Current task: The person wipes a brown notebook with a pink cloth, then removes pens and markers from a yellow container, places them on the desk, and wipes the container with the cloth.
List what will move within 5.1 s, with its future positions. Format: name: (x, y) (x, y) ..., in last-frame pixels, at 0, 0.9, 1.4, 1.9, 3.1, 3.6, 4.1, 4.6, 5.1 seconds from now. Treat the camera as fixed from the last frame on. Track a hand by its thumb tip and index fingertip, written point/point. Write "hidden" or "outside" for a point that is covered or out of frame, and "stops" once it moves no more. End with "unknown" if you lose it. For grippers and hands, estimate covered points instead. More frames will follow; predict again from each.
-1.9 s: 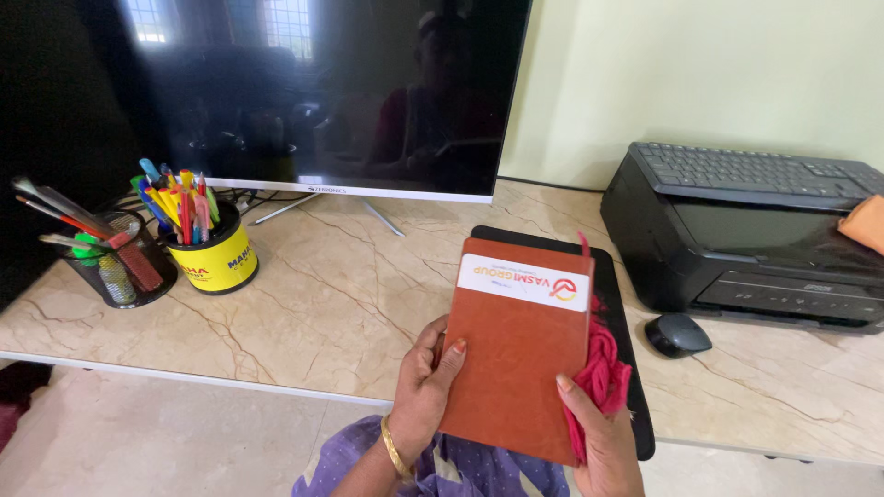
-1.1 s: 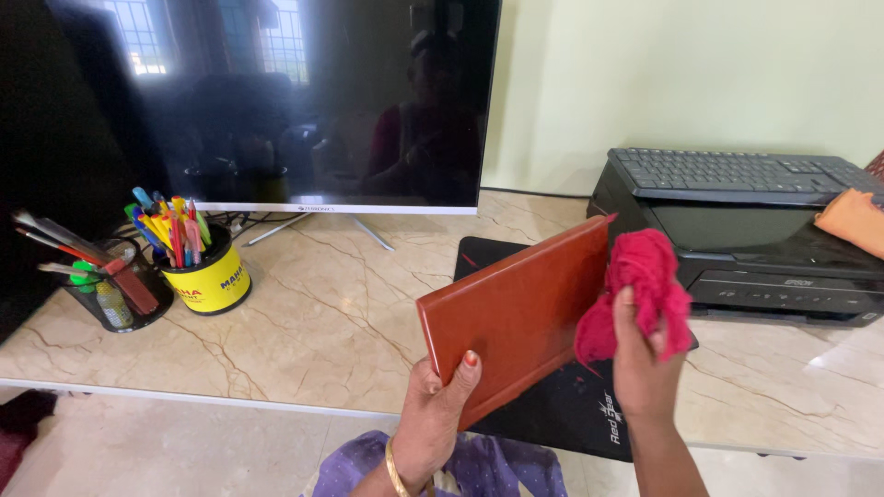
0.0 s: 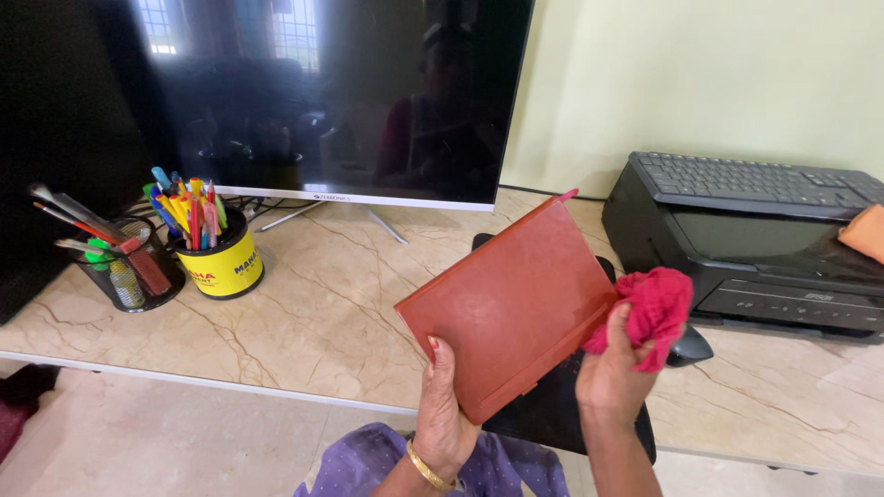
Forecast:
brown notebook: (508, 306) (488, 295) (528, 342) (567, 353) (569, 300) stops
pink cloth: (649, 312) (646, 350) (610, 400) (647, 394) (611, 362) (793, 351) (667, 331) (616, 318) (662, 346)
left hand: (434, 343)/(464, 315) (479, 351)/(481, 334) (502, 401)/(529, 352) (512, 406)/(481, 308) (515, 307)/(496, 279) (509, 315)/(508, 280) (517, 315)/(515, 287) (506, 311)/(505, 284) (462, 305)/(456, 288)
right hand: (624, 310)/(659, 297) (633, 359)/(638, 324) (627, 374)/(600, 339) (608, 383)/(604, 344) (588, 370)/(602, 357) (779, 342)/(802, 329) (639, 342)/(667, 313) (587, 346)/(613, 305) (642, 337)/(648, 322)

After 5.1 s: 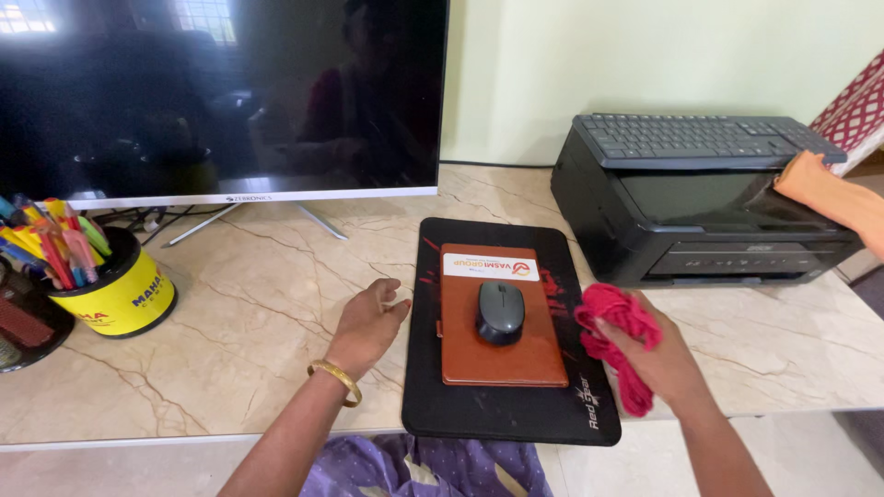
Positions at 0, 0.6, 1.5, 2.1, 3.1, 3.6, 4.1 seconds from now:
pink cloth: (617, 331) (645, 423) (722, 403) (494, 334) (490, 283) (510, 299) (510, 299)
yellow pen container: (117, 290) (117, 290) (117, 290) (65, 305) (208, 291) (223, 306) (236, 299)
left hand: (407, 305)/(400, 285) (428, 314)/(413, 299) (489, 321)/(478, 298) (140, 315)/(45, 309) (270, 305)/(155, 268) (285, 312)/(190, 274) (299, 315)/(210, 269)
right hand: (598, 322)/(603, 303) (615, 422)/(618, 394) (625, 407)/(642, 376) (494, 358)/(499, 315) (484, 317)/(503, 254) (388, 313)/(386, 289) (281, 276)/(292, 254)

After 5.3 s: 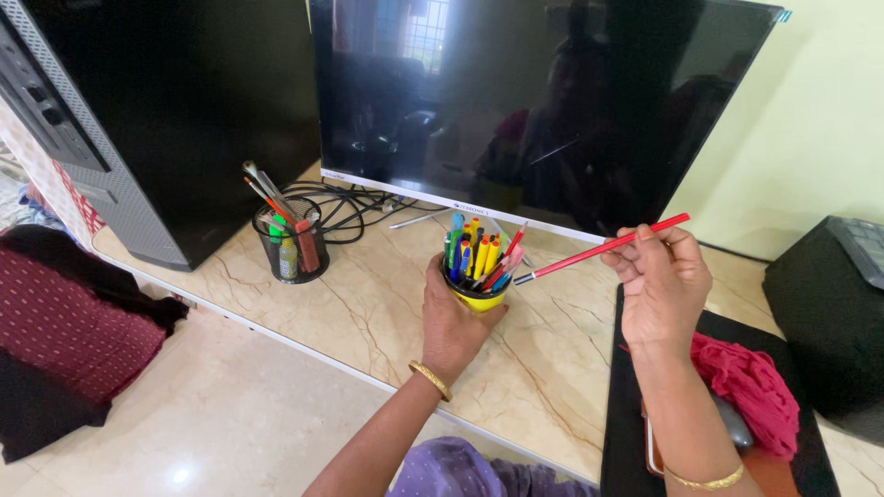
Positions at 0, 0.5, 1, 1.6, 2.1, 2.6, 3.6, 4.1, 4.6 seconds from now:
yellow pen container: (478, 286) (470, 283) (461, 293) stops
red pencil with black end: (602, 248) (551, 301) (545, 321) (542, 310) (532, 321) stops
left hand: (506, 306)/(447, 252) (501, 303)/(441, 250) (484, 314)/(448, 285) (529, 353)/(527, 337) (482, 307)/(480, 282) (479, 301)/(475, 279) (524, 352)/(519, 347) (534, 361)/(527, 353) (517, 333)/(513, 312)
right hand: (643, 232)/(644, 234) (575, 270)/(573, 275) (554, 288)/(562, 287) (550, 287)/(558, 288) (508, 272)/(507, 255) (502, 261)/(505, 266) (566, 288)/(571, 292) (555, 308)/(554, 295) (540, 283)/(536, 271)

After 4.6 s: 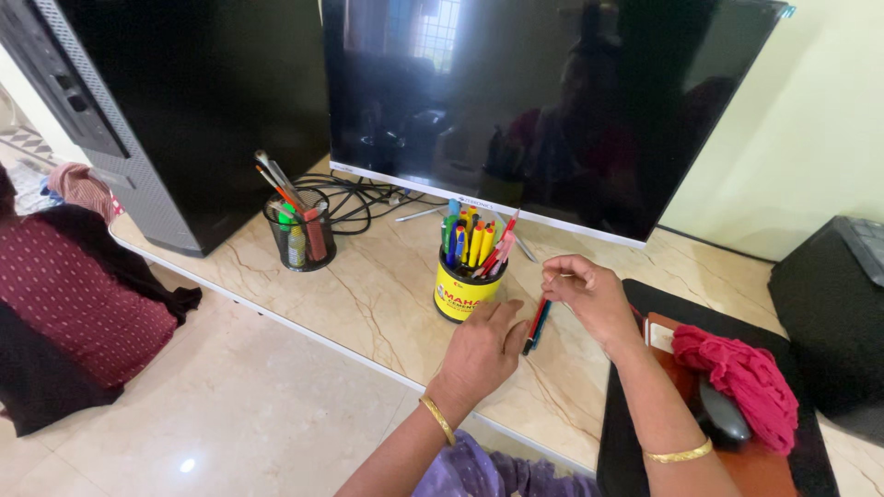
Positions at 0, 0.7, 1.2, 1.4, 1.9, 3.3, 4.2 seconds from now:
red pencil with black end: hidden (493, 261) (519, 248) (564, 248) (559, 312) (547, 311) (547, 311)
left hand: (522, 326)/(519, 305) (506, 318)/(498, 289) (505, 316)/(498, 292) (510, 312)/(497, 292) (548, 355)/(539, 336) (517, 325)/(518, 313) (515, 319)/(503, 300)
right hand: (547, 278)/(543, 266) (496, 254)/(500, 236) (557, 226)/(559, 227) (627, 214)/(622, 214) (581, 280)/(580, 277) (532, 280)/(528, 257) (605, 254)/(598, 248)

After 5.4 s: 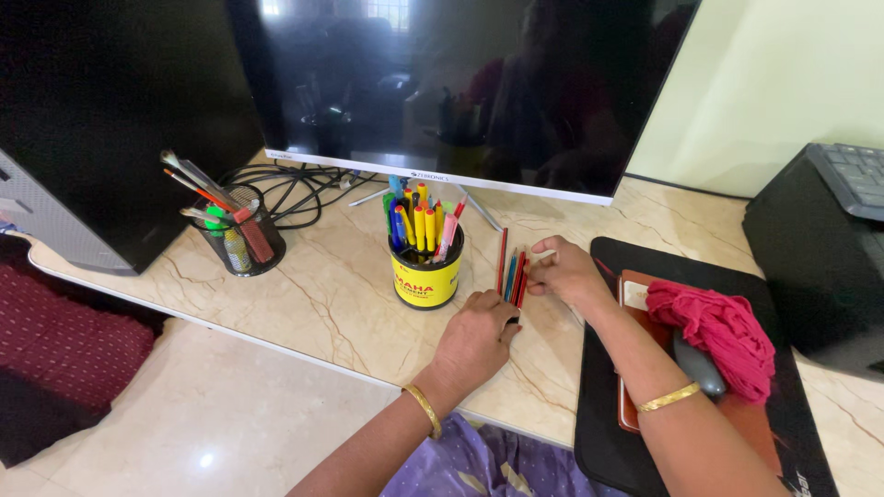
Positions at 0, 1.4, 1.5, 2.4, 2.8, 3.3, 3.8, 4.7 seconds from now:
left hand: (514, 330)/(514, 317) (473, 310)/(470, 297) (473, 311)/(472, 296) (507, 319)/(503, 307) (520, 330)/(518, 315) (514, 334)/(508, 309) (503, 324)/(501, 306) (491, 319)/(480, 298)
right hand: (531, 271)/(534, 252) (438, 260)/(440, 250) (437, 256)/(440, 248) (546, 253)/(547, 258) (520, 283)/(521, 276) (525, 283)/(528, 274) (518, 270)/(518, 264) (442, 250)/(450, 226)

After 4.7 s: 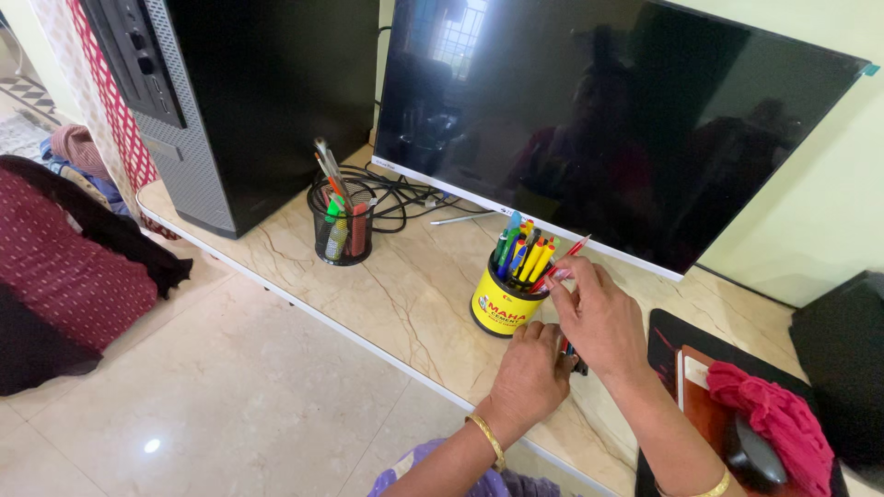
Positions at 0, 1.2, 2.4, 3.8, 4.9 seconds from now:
light pink pen: (555, 276) (593, 357) (610, 356) stops
red pencil with sharpened tip: hidden (547, 276) (547, 276) (621, 319) (590, 348)
left hand: (571, 361)/(562, 339) (588, 385)/(595, 374) (570, 352)/(568, 323) (596, 362)/(598, 348) (589, 354)/(580, 327)
right hand: (552, 285)/(564, 266) (606, 321)/(611, 310) (572, 292)/(569, 275) (634, 296)/(620, 294) (600, 332)/(595, 317)

